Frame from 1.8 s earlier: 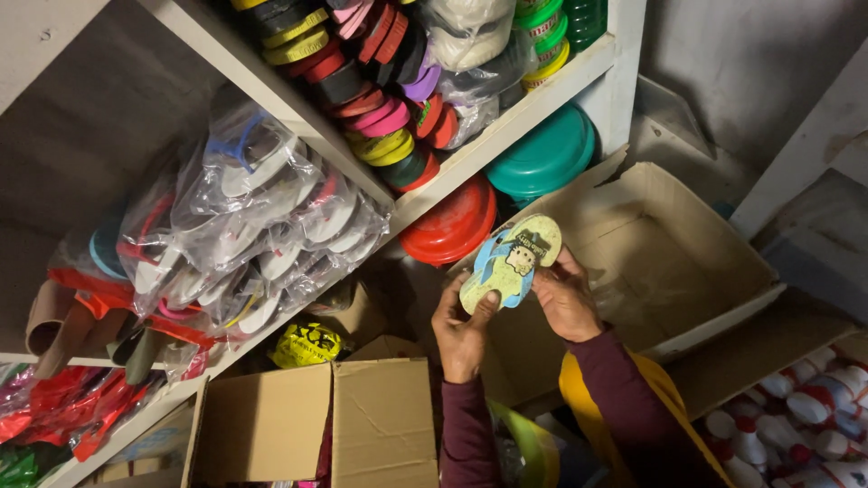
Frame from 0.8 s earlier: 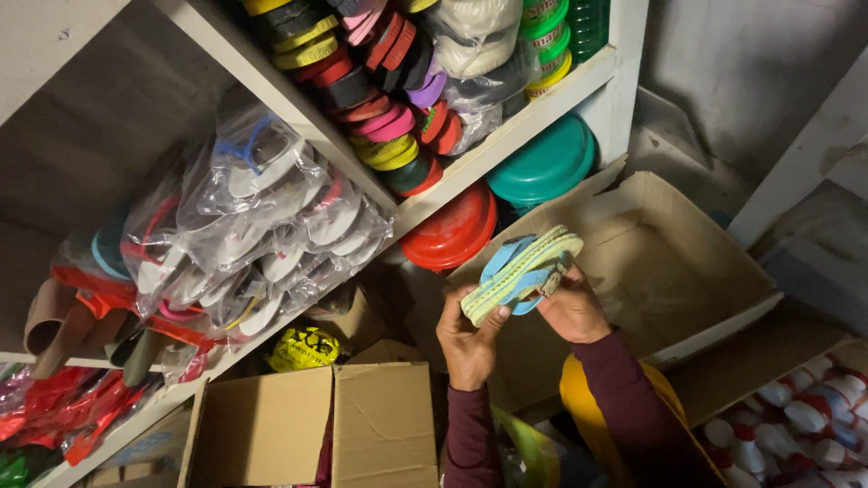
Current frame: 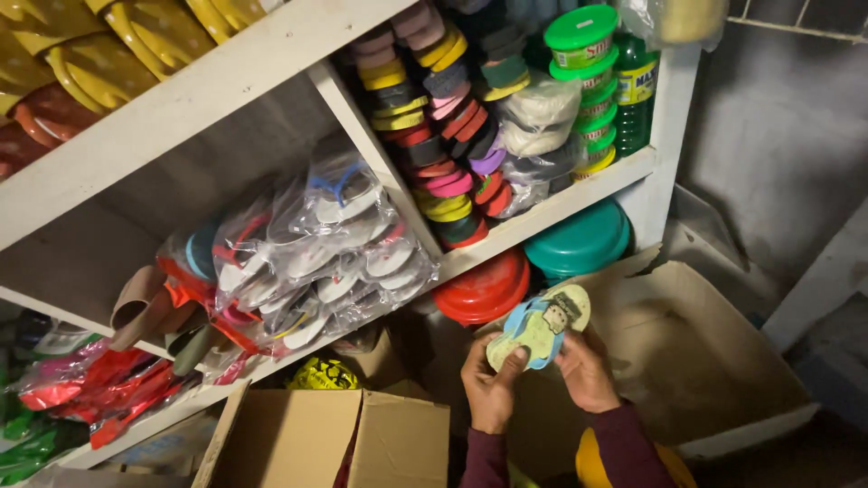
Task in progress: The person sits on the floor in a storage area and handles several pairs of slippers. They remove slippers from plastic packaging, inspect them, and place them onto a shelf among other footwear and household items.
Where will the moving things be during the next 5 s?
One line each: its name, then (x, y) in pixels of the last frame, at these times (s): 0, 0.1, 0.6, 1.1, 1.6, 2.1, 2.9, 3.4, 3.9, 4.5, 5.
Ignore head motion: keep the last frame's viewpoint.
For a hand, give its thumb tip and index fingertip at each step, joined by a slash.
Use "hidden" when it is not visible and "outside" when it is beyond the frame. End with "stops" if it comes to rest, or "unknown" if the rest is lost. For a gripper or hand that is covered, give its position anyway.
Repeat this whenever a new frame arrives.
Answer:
pale yellow child's flip-flops with blue straps: (538, 328) (536, 330) (538, 332) (539, 330) (528, 295) (514, 284) (473, 232) (371, 173) (364, 138) (366, 75) (360, 81)
left hand: (520, 349)/(509, 336) (515, 349)/(507, 338) (523, 358)/(496, 329) (541, 387)/(535, 346) (517, 338)/(506, 308) (507, 319)/(463, 269) (466, 256)/(441, 238) (376, 202)/(344, 173) (370, 184)/(340, 142) (364, 105)/(355, 74) (359, 107)/(350, 77)
right hand: (569, 333)/(559, 308) (571, 327)/(558, 305) (545, 337)/(552, 316) (549, 336)/(546, 318) (565, 288)/(556, 268) (542, 264)/(532, 233) (491, 224)/(496, 186) (415, 122)/(398, 62) (377, 112)/(390, 76) (377, 115)/(361, 47) (389, 121)/(383, 76)

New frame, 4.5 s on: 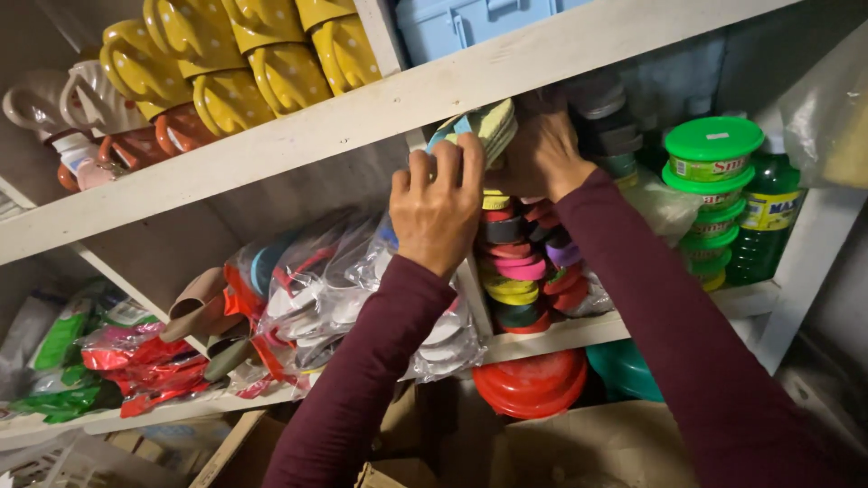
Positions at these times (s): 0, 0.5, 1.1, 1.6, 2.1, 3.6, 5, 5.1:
left hand: (462, 167)/(462, 132) (456, 167)/(455, 135) (493, 134)/(487, 118) (457, 182)/(462, 143) (517, 144)/(505, 118) (496, 147)/(495, 126) (500, 285)/(506, 245) (508, 304)/(514, 266)
right hand: (475, 169)/(480, 97) (486, 177)/(494, 129) (493, 178)/(500, 145) (490, 162)/(510, 154) (487, 149)/(491, 130) (510, 158)/(517, 147) (618, 149)/(657, 107) (619, 139)/(651, 99)

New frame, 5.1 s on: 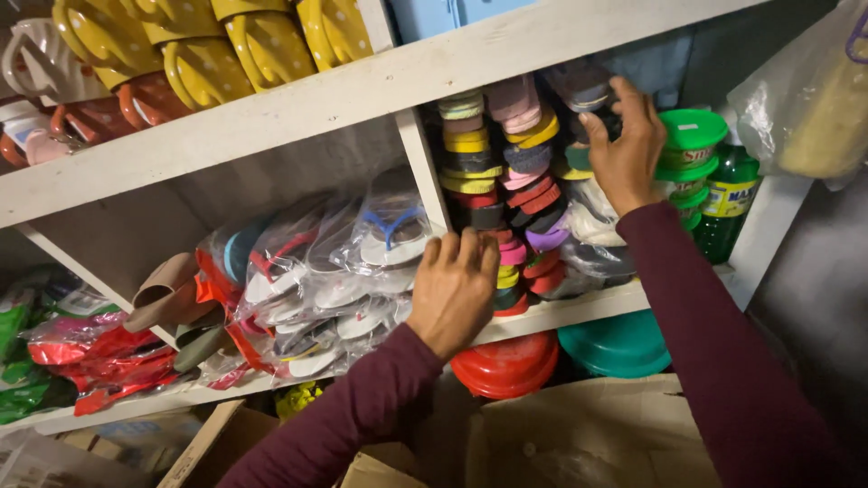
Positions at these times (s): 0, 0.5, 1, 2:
left hand: (484, 275)/(489, 238) (475, 313)/(476, 296) (486, 323)/(493, 299) (597, 98)/(598, 78)
right hand: (584, 118)/(614, 79) (590, 82)/(603, 58) (573, 109)/(613, 61) (561, 111)/(579, 87)

